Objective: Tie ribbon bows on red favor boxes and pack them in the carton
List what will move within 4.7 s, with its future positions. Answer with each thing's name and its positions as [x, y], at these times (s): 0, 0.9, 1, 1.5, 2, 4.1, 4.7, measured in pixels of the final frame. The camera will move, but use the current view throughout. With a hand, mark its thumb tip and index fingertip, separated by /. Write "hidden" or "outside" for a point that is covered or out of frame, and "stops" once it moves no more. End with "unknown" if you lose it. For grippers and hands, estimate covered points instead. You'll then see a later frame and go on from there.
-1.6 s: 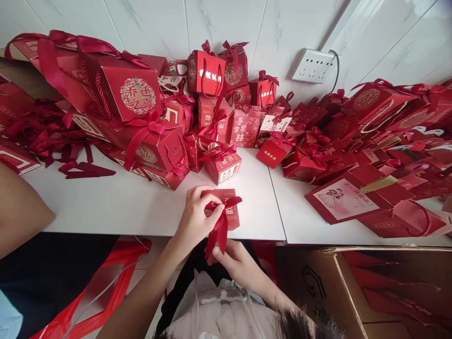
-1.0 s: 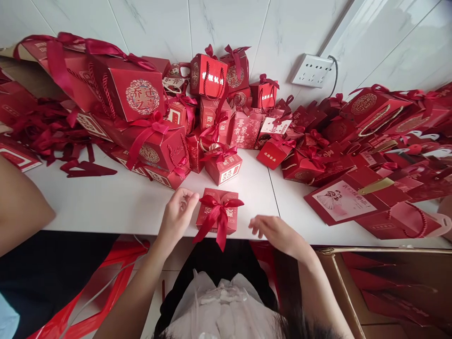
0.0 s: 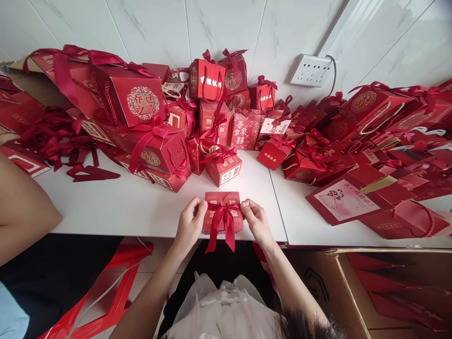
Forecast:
red favor box with ribbon bow: [223, 214] [267, 218] [278, 224] [360, 290] outside hidden hidden
left hand: [206, 201]/[198, 215] [270, 248]/[280, 262] [283, 260]/[292, 278] [287, 213]/[281, 220] [275, 231]/[294, 224] [215, 190]/[222, 184] [204, 201]/[210, 195]
right hand: [243, 202]/[245, 214] [255, 240]/[304, 196] [261, 248]/[319, 202] [327, 306]/outside unknown

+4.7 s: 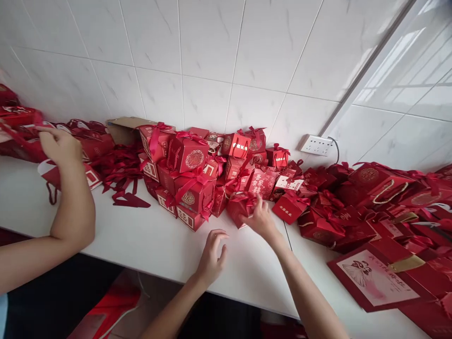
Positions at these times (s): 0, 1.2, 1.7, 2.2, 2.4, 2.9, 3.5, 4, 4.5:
small red favor box with ribbon: [242, 209] [259, 245] [261, 247] [245, 258] [245, 269] [250, 275] [252, 277] [252, 272] [252, 273]
left hand: [224, 245]/[231, 239] [245, 247]/[241, 233] [260, 240]/[258, 241] [244, 251]/[244, 253] [246, 261]/[245, 263] [252, 267]/[248, 269] [244, 253]/[233, 265] [236, 256]/[232, 266] [241, 253]/[230, 267]
right hand: [240, 214]/[254, 194] [286, 248]/[284, 266] [280, 261]/[283, 275] [263, 287]/[261, 305] [260, 301]/[257, 322] [260, 316]/[254, 337] [260, 258]/[265, 264] [266, 260]/[271, 274] [265, 263]/[269, 276]

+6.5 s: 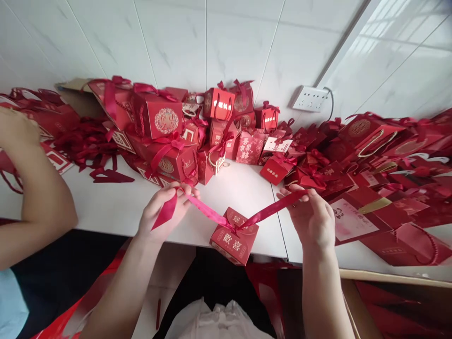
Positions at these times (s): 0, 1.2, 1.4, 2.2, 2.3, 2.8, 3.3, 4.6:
small red favor box with ribbon: [234, 236] [229, 215] [227, 216] [226, 215] [226, 215] [226, 215] [226, 216] [227, 234]
left hand: [176, 189]/[180, 192] [228, 212]/[226, 210] [225, 209]/[225, 209] [224, 203]/[226, 207] [223, 203]/[224, 207] [221, 206]/[222, 208] [223, 204]/[224, 208] [219, 217]/[224, 218]
right hand: [309, 189]/[301, 203] [234, 203]/[229, 208] [233, 207]/[230, 209] [232, 208]/[230, 210] [232, 208]/[231, 209] [233, 207]/[233, 210] [231, 208]/[231, 209] [228, 223]/[235, 225]

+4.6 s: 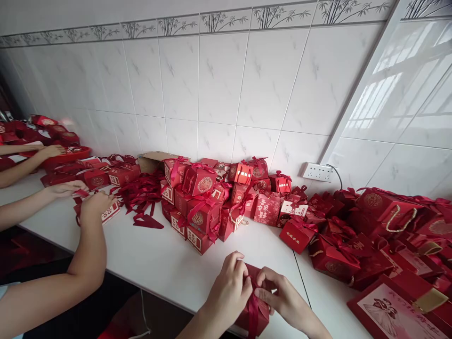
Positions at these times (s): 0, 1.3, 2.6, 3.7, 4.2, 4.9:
small red favor box with ribbon: [251, 301] [251, 298] [252, 300] [249, 294] stops
left hand: [242, 278]/[248, 280] [243, 279]/[246, 278] [240, 275]/[246, 275] [240, 257]/[238, 253] [226, 251]/[221, 249] [224, 249]/[222, 247]
right hand: [252, 286]/[259, 291] [257, 278]/[260, 286] [251, 281]/[258, 293] [260, 273]/[262, 279] [276, 262]/[279, 273] [317, 276]/[324, 273]

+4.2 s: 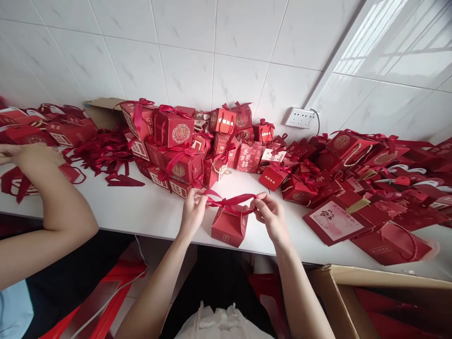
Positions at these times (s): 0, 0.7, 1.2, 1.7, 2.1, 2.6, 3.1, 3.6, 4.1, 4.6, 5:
left hand: [208, 196]/[203, 195] [206, 194]/[204, 194] [204, 193]/[204, 184] [202, 195]/[193, 176] [218, 169]/[206, 142] [232, 158]/[240, 169] [233, 151]/[226, 170] [247, 166]/[249, 182] [243, 165]/[251, 173] [238, 166]/[238, 169] [254, 172]/[252, 179]
right hand: [254, 197]/[256, 205] [287, 201]/[292, 199] [301, 212]/[304, 216] [314, 205]/[313, 203] [267, 181]/[291, 154] [251, 179]/[249, 183] [252, 176]/[254, 181] [251, 176]/[252, 180] [255, 170]/[254, 171] [259, 173]/[260, 177] [249, 171]/[252, 165]

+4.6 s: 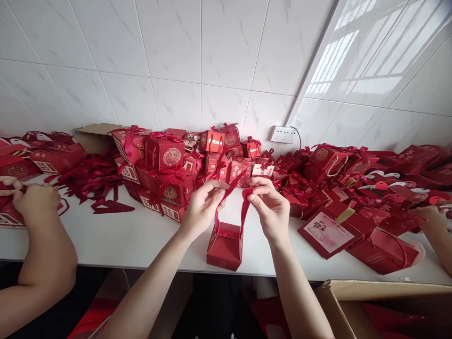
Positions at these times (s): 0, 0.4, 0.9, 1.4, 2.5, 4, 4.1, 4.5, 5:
left hand: [227, 189]/[228, 191] [242, 195]/[241, 201] [240, 191]/[240, 200] [234, 187]/[235, 196] [228, 222]/[243, 222] [169, 233]/[169, 233] [169, 234]/[169, 233] [168, 236]/[169, 235] [171, 238]/[170, 238]
right hand: [247, 195]/[249, 198] [238, 193]/[241, 187] [243, 190]/[240, 189] [251, 227]/[238, 223] [243, 203]/[243, 196] [291, 236]/[299, 244] [292, 238]/[300, 246] [293, 240]/[302, 250] [291, 244]/[299, 255]

